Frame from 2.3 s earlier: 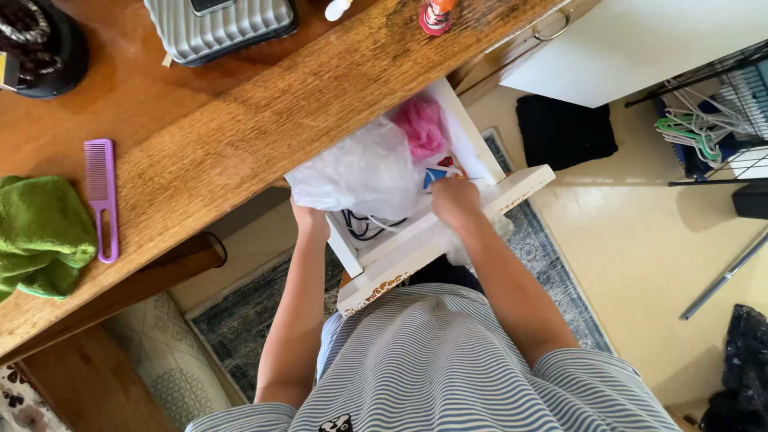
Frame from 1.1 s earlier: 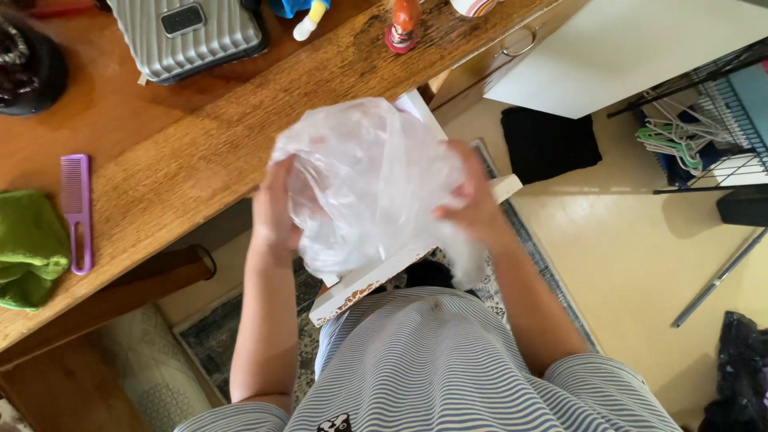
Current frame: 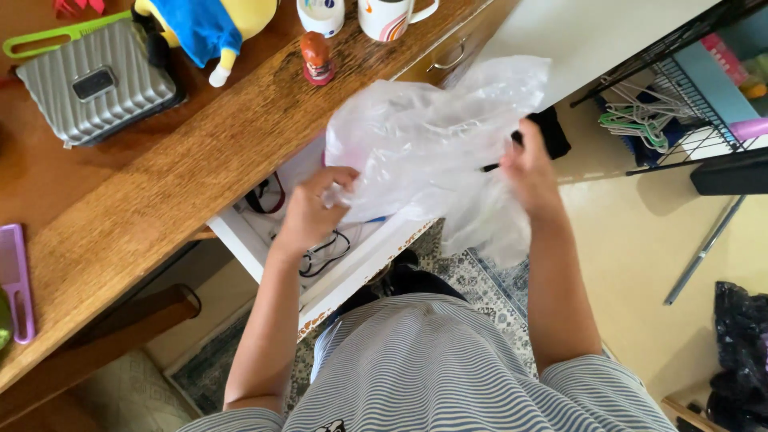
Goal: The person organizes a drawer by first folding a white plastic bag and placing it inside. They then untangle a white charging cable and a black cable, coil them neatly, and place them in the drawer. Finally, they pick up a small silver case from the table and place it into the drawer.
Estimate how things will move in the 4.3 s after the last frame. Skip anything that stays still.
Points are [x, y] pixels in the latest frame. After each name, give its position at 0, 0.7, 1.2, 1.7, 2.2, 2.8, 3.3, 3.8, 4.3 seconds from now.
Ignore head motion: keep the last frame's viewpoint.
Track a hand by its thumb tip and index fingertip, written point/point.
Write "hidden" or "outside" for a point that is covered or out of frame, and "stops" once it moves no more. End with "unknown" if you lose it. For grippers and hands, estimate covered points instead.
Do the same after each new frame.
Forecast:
white plastic bag: [426, 138] [457, 158] [693, 44] [468, 130] [480, 167] [521, 176] [590, 148] [547, 144] [511, 127]
small clear plastic wrapper: [494, 228] [513, 220] [514, 227] [514, 233] hidden hidden hidden hidden [527, 315]
left hand: [343, 206]/[347, 187] [443, 204]/[442, 199] outside [424, 168]/[417, 161] [491, 247]/[481, 237] [461, 121]/[454, 118] [485, 106]/[491, 101] [520, 28]/[519, 24] [390, 168]/[387, 170]
right hand: [506, 154]/[515, 124] [539, 144]/[570, 102] outside [514, 190]/[518, 187] [553, 168]/[547, 170] [646, 181]/[640, 179] [692, 187]/[712, 185] [701, 149]/[722, 140] [528, 254]/[525, 253]

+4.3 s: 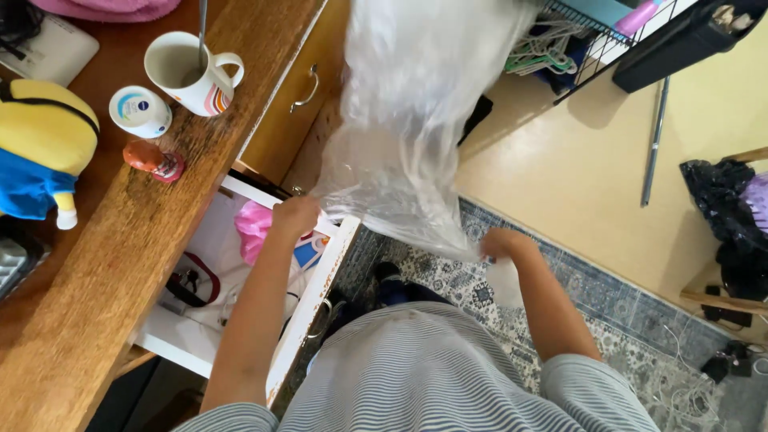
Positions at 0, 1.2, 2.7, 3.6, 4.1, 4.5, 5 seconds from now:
white plastic bag: [408, 120] [448, 144] [445, 139] [342, 168] [332, 177] [280, 173] [261, 211]
small clear plastic wrapper: [505, 283] hidden hidden [452, 261] [444, 235] [449, 233] [378, 232]
left hand: [316, 208]/[316, 210] [351, 88]/[345, 103] [369, 101]/[354, 68] [317, 127]/[330, 120] [280, 131]/[292, 126] [108, 164]/[129, 164] [161, 246]/[173, 246]
right hand: [481, 227]/[479, 226] [601, 68]/[605, 81] unknown

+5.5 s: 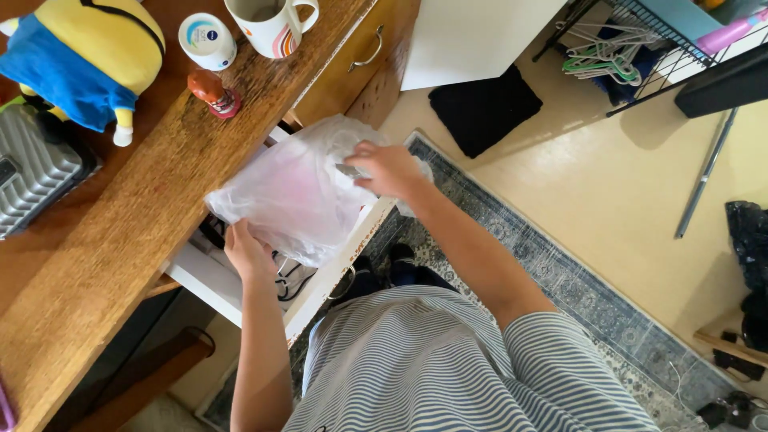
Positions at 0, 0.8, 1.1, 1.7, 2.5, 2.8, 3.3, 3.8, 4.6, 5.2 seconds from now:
white plastic bag: [306, 190] [299, 154] [275, 138] [263, 150] [329, 136] [302, 157] [301, 222] [300, 196] [316, 201] [338, 183]
small clear plastic wrapper: [416, 186] [418, 203] [403, 197] hidden hidden [399, 247] [426, 205] [391, 206] [391, 226] [391, 241]
left hand: [243, 217]/[250, 217] [303, 175]/[290, 143] [282, 169]/[279, 119] [258, 208]/[270, 157] [254, 213]/[267, 182] [250, 215]/[268, 186] [294, 290]/[297, 280] [281, 285]/[280, 275] [336, 278]/[318, 245] [326, 212]/[323, 210]
right hand: [356, 185]/[346, 164] [376, 160]/[381, 141] [352, 153]/[371, 122] [369, 115]/[376, 112] [374, 234]/[400, 159] [364, 207]/[386, 174] [372, 201]/[354, 180] [378, 134]/[373, 126] [399, 201]/[402, 202] [414, 184]/[417, 187]

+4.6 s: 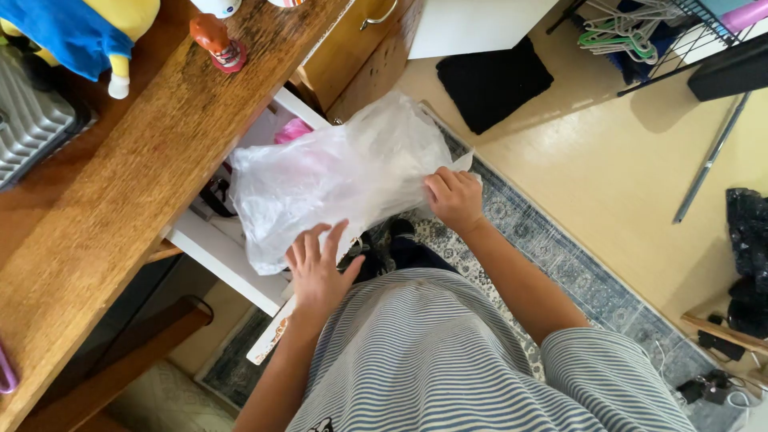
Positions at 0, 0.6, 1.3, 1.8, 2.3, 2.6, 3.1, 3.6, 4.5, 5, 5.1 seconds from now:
white plastic bag: [340, 178] [365, 160] [403, 160] [371, 173] [377, 188] [364, 188] [353, 193] [415, 145] [394, 141] [402, 168] [413, 174]
small clear plastic wrapper: [418, 208] [417, 223] [515, 242] [473, 215] [483, 259] [464, 258] [446, 196] [510, 198] [442, 295] stops
left hand: [358, 258]/[342, 224] [351, 190]/[349, 188] [346, 225]/[345, 226] [340, 223]/[345, 221] [322, 217]/[332, 207] [317, 220]/[318, 210] [346, 231]/[350, 242] [397, 149]/[378, 158] [323, 191]/[319, 165] [317, 206]/[324, 206] [334, 195]/[327, 194]
right hand: [425, 181]/[429, 183] [444, 164]/[447, 167] [480, 206]/[497, 174] [472, 166]/[476, 166] [433, 242]/[432, 233] [439, 217]/[432, 205] [389, 150]/[398, 125] [469, 115]/[488, 116] [391, 231]/[390, 223] [400, 228]/[390, 220] [409, 234]/[403, 224]

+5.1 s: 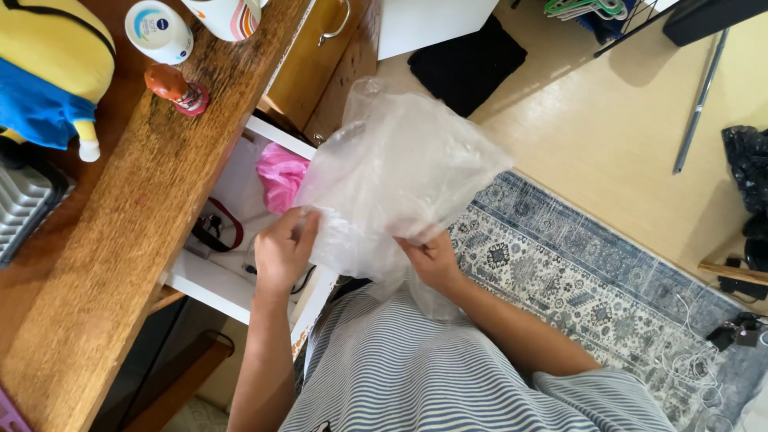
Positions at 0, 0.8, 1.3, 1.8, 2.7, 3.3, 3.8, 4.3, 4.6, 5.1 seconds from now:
white plastic bag: [390, 182] [373, 194] [367, 197] [361, 192] [372, 197] [373, 200] [370, 192] [371, 197] [367, 221] [352, 214]
small clear plastic wrapper: [434, 298] [467, 302] [452, 292] [448, 274] [442, 249] [461, 239] [473, 175] [462, 208] [482, 208] [487, 214]
left hand: [313, 217]/[308, 216] [359, 252]/[350, 260] [358, 261]/[354, 260] [329, 255]/[290, 220] [309, 211]/[318, 215] [336, 201]/[331, 175] [315, 176]/[299, 152] [291, 223]/[330, 220] [302, 209]/[294, 196] [432, 237]/[422, 212]
right hand: [397, 242]/[389, 233] [421, 233]/[417, 235] [412, 218]/[441, 189] [363, 215]/[364, 183] [433, 190]/[443, 169] [416, 185]/[413, 178] [430, 208]/[430, 183] [432, 211]/[421, 179] [437, 241]/[401, 245] [426, 242]/[409, 232]

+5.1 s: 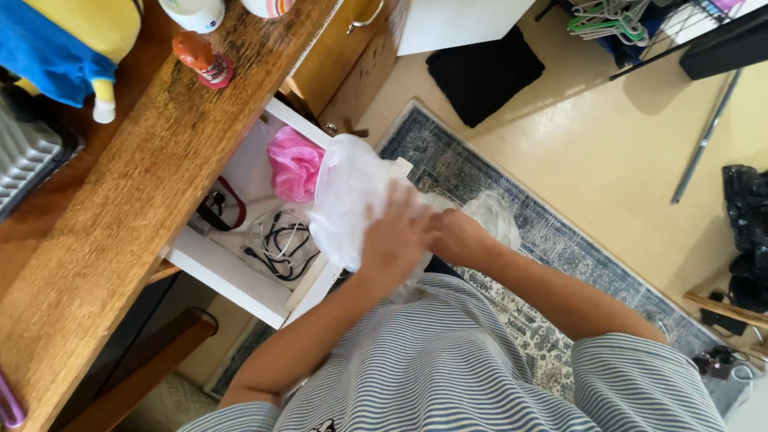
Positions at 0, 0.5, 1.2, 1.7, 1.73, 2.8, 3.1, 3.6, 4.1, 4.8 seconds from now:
white plastic bag: [358, 204] [380, 220] [355, 212] [377, 223] [376, 222] [387, 201] [383, 204] [376, 203] [358, 202] [383, 205]
small clear plastic wrapper: [492, 218] [474, 214] [475, 215] [485, 277] [484, 279] [487, 287] [496, 304] [459, 257] [463, 259] [481, 248]
left hand: [437, 235]/[428, 209] [353, 209]/[345, 193] [406, 209]/[399, 170] [401, 196]/[394, 161] [401, 195]/[393, 161] [442, 286]/[432, 229] [405, 266]/[416, 224] [382, 230]/[384, 223] [405, 276]/[402, 237] [371, 244]/[382, 218]
right hand: [427, 240]/[412, 228] [433, 234]/[385, 233] [434, 240]/[392, 235] [438, 255]/[414, 235] [440, 255]/[426, 233] [449, 216]/[446, 210] [453, 213]/[447, 218] [421, 214]/[429, 177] [405, 206]/[405, 180] [428, 232]/[416, 187]

